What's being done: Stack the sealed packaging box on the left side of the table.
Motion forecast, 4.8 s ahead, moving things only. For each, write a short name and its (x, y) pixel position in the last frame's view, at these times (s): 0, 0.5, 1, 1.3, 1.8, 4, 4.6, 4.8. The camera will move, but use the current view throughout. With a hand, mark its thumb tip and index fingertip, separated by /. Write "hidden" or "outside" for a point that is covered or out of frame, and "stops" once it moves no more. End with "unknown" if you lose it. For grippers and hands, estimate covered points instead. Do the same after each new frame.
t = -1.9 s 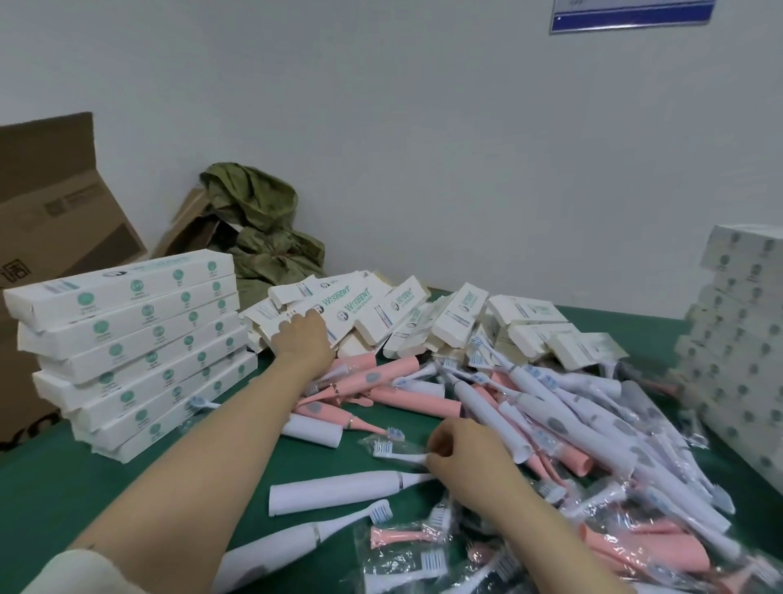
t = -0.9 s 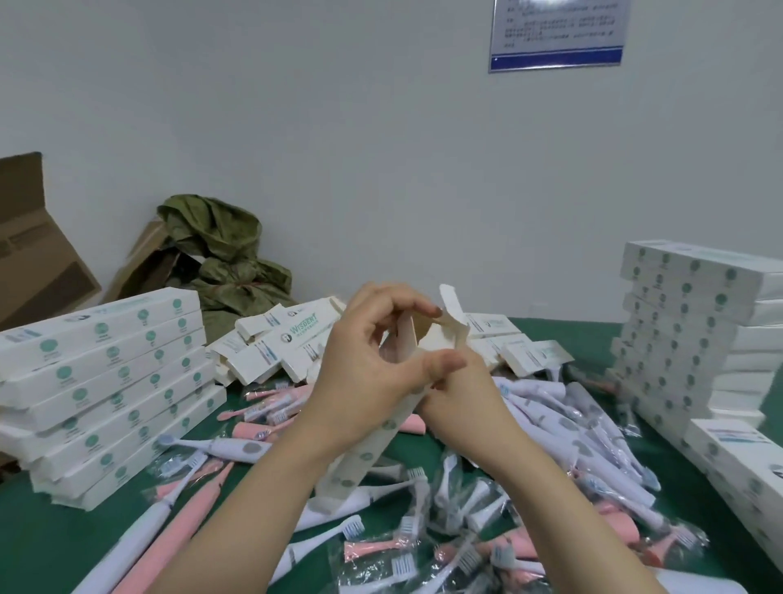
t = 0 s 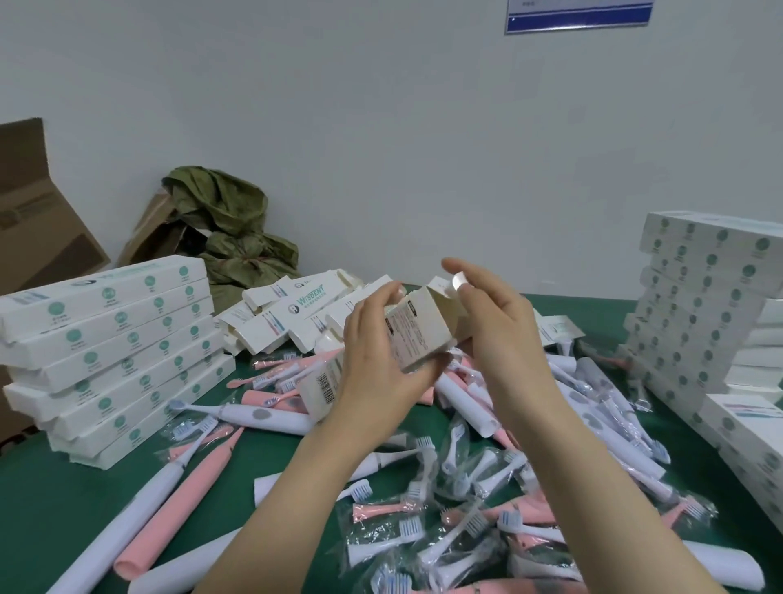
white Wisdent toothbrush box: (382, 349) (383, 345) (388, 315) (389, 324) (403, 352) (284, 370) (287, 378) (293, 380)
pink electric toothbrush: (284, 402) (284, 402) (284, 402) (284, 402) (284, 402) (336, 410) (418, 356) (450, 289)
left hand: (451, 358)/(411, 284) (438, 351)/(411, 289) (437, 332)/(389, 280) (382, 314)/(361, 275) (415, 361)/(399, 299) (350, 338)/(341, 307) (368, 347)/(355, 315) (368, 355)/(355, 311)
right hand: (459, 286)/(435, 257) (424, 301)/(414, 262) (457, 279)/(435, 271) (438, 340)/(431, 362) (441, 324)/(468, 318) (342, 405)/(355, 412) (409, 341)/(418, 359) (469, 267)/(464, 273)

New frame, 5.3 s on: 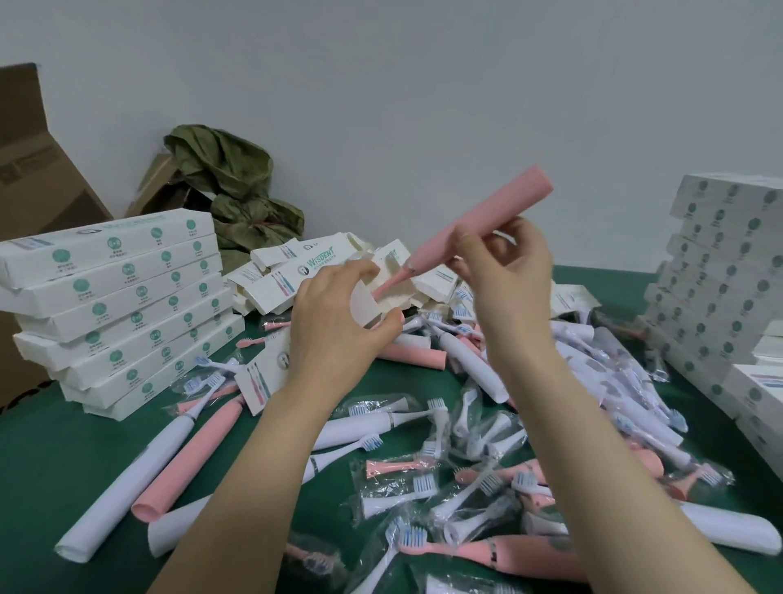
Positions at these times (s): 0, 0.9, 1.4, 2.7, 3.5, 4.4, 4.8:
white Wisdent toothbrush box: (316, 339) (311, 336) (315, 343) (345, 348) (338, 307) (296, 278) (263, 270)
pink electric toothbrush: (459, 235) (367, 293) (380, 306) hidden (373, 298) (314, 267) (275, 253)
pink brush head in clear wrapper: (399, 465) (399, 465) (405, 395) (417, 306) hidden hidden hidden
left hand: (394, 310)/(378, 269) (382, 298)/(366, 260) (396, 316)/(380, 273) (428, 332)/(402, 269) (391, 290)/(344, 243) (337, 252)/(274, 218) (299, 237)/(237, 206)
right hand: (451, 231)/(463, 225) (435, 350)/(425, 363) (394, 381)/(404, 392) (408, 286)/(413, 280) (482, 383)/(475, 387) (529, 395)/(512, 387) (371, 336)/(361, 322)

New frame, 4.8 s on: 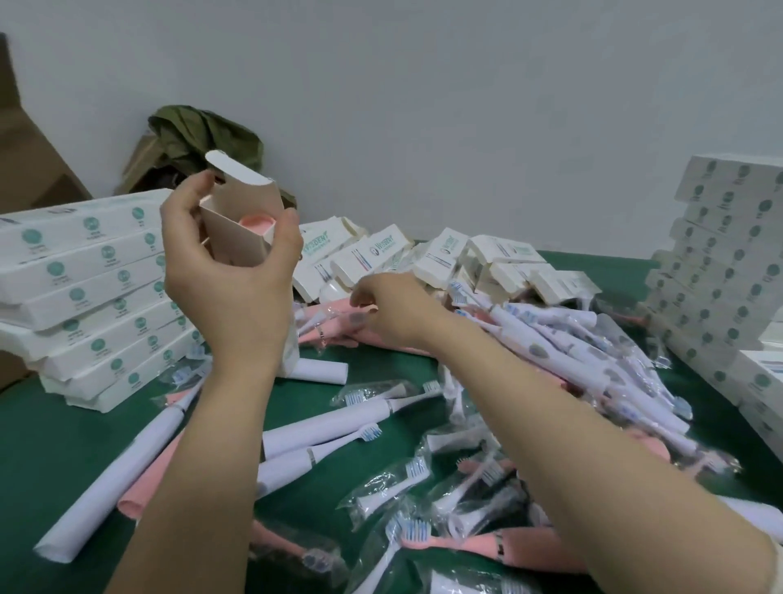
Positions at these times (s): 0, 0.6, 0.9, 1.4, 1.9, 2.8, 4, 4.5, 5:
white Wisdent toothbrush box: (245, 245) (245, 245) (250, 243) (298, 284) (342, 308) (349, 312) (368, 291) (360, 305) (396, 304)
pink electric toothbrush: (257, 224) (259, 225) (264, 227) (339, 257) (398, 288) hidden hidden hidden hidden
pink brush head in clear wrapper: hidden (322, 334) (322, 333) (394, 285) (419, 249) (399, 264) hidden hidden hidden
left hand: (283, 208)/(214, 174) (289, 215)/(222, 177) (295, 215)/(226, 172) (367, 256)/(311, 199) (421, 297)/(386, 231) (419, 302)/(387, 230) (431, 295)/(393, 225) (420, 302)/(388, 258) (414, 301)/(376, 245)
right hand: (362, 318)/(351, 303) (338, 332)/(337, 337) (338, 333)/(344, 336) (404, 296)/(406, 301) (452, 245)/(436, 254) (400, 265)/(388, 263) (400, 240)/(364, 228) (409, 260)/(392, 222) (461, 262)/(460, 229)

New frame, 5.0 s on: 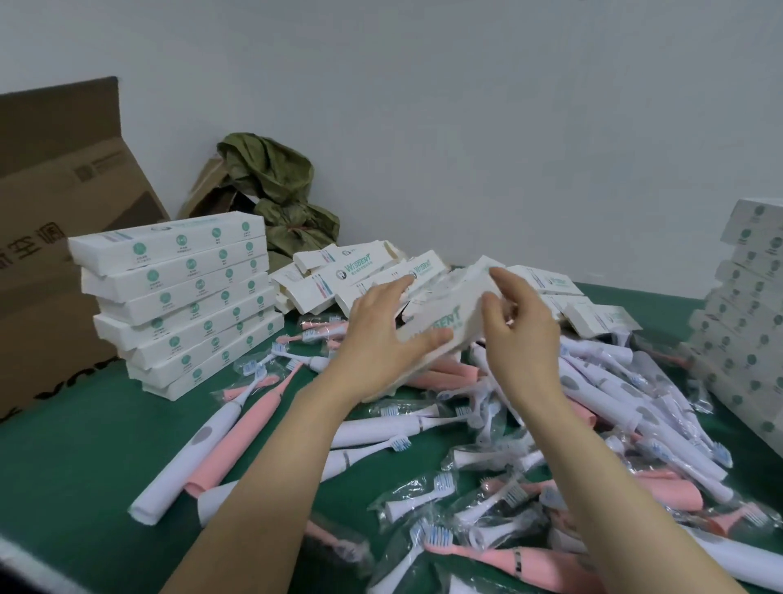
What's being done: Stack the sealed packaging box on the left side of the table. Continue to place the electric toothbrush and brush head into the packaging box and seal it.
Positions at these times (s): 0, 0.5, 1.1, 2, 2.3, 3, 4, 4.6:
white Wisdent toothbrush box: (428, 328) (418, 358) (423, 341) (466, 330) (457, 330) (271, 343) (237, 376) (237, 376)
white Wisdent toothbrush box: (394, 279) (394, 279) (394, 279) (394, 279) (394, 279) (394, 279) (393, 276) (396, 259)
white electric toothbrush: (199, 445) (238, 440) (269, 437) (293, 428) (252, 441) (313, 447) (263, 460) (263, 460)
pink electric toothbrush: (242, 432) (228, 446) (281, 459) (294, 446) (340, 453) stops
white electric toothbrush: (321, 364) (321, 364) (398, 398) (416, 405) stops
left hand: (446, 327)/(413, 272) (303, 380)/(269, 334) (343, 373)/(343, 357) (348, 355)/(352, 346) (331, 381)/(342, 365) (370, 387)/(373, 384) (377, 292)/(365, 280) (386, 267)/(375, 253)
right hand: (492, 293)/(492, 261) (502, 315)/(495, 283) (511, 329)/(516, 309) (551, 351)/(552, 333) (540, 350)/(541, 334) (337, 297)/(334, 302) (475, 355)/(455, 358) (485, 353)/(466, 359)

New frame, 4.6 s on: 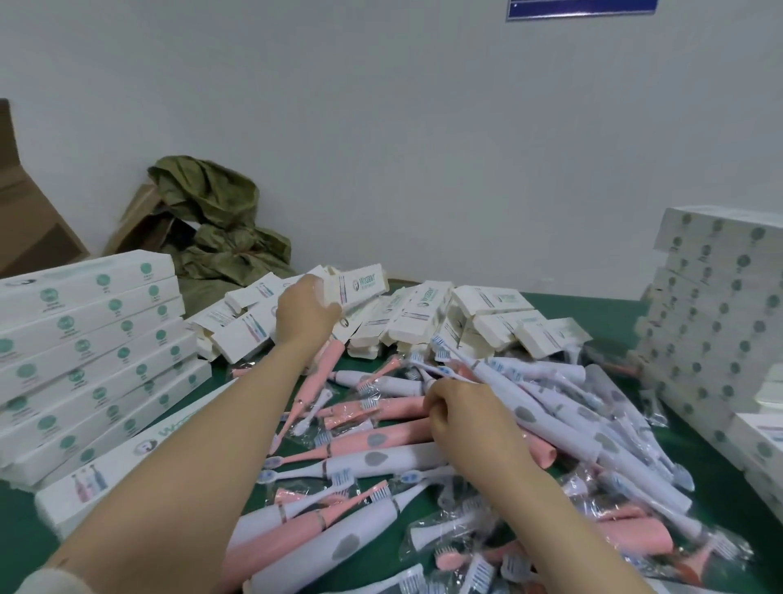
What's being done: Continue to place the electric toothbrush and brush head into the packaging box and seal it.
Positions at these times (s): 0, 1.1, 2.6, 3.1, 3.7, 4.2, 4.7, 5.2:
white Wisdent toothbrush box: (340, 291) (365, 326) (348, 291) (393, 324) (371, 338) (386, 342) (383, 357) (377, 337)
left hand: (331, 301)/(318, 286) (357, 270)/(344, 231) (400, 320)/(335, 260) (271, 306)/(301, 296) (248, 333)/(248, 315) (370, 292)/(399, 309) (411, 340)/(417, 322) (418, 351)/(397, 273)
right hand: (441, 395)/(422, 402) (399, 341)/(374, 286) (483, 269)/(459, 257) (475, 316)/(469, 328) (479, 288)/(469, 330) (423, 278)/(398, 320) (439, 300)/(466, 349) (428, 278)/(407, 327)

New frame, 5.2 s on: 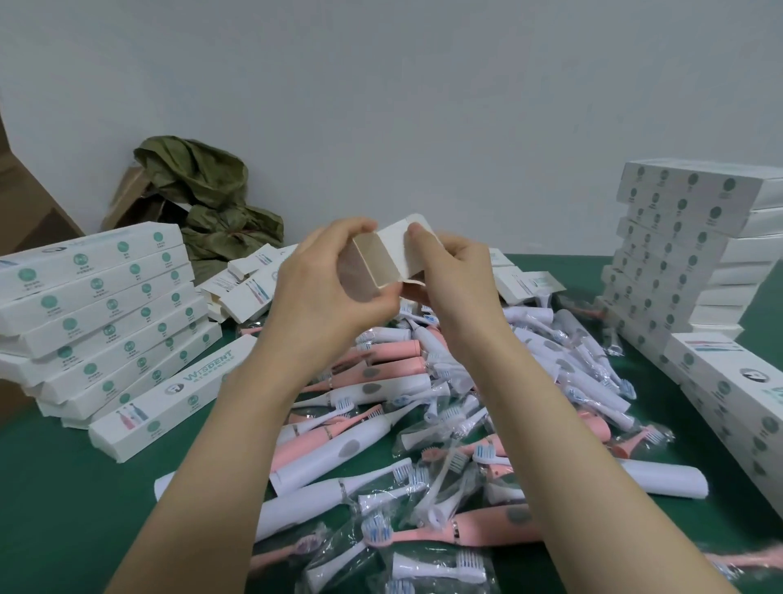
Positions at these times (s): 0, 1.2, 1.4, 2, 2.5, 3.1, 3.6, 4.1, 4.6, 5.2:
white Wisdent toothbrush box: (367, 272) (250, 335) (250, 347) (281, 332) (278, 315) (279, 298) (286, 327) (290, 355) stops
pink electric toothbrush: (373, 372) (442, 237) (430, 219) (360, 264) hidden hidden hidden hidden hidden hidden
pink brush head in clear wrapper: hidden hidden hidden hidden hidden (304, 414) (408, 290) (356, 295) (358, 289) (339, 289)
left hand: (400, 282)/(381, 221) (339, 311)/(313, 258) (338, 305)/(307, 256) (354, 295)/(307, 236) (344, 285)/(284, 228) (323, 272)/(253, 222) (349, 295)/(292, 235) (365, 314)/(320, 252) (370, 315)/(326, 248) (361, 321)/(317, 256)
right hand: (408, 226)/(393, 270) (507, 211)/(502, 205) (508, 188)/(496, 188) (411, 230)/(427, 216) (388, 267)/(363, 266) (307, 401)/(306, 391) (417, 263)/(409, 279) (361, 283)/(366, 291) (378, 294)/(371, 287) (360, 277)/(344, 271)

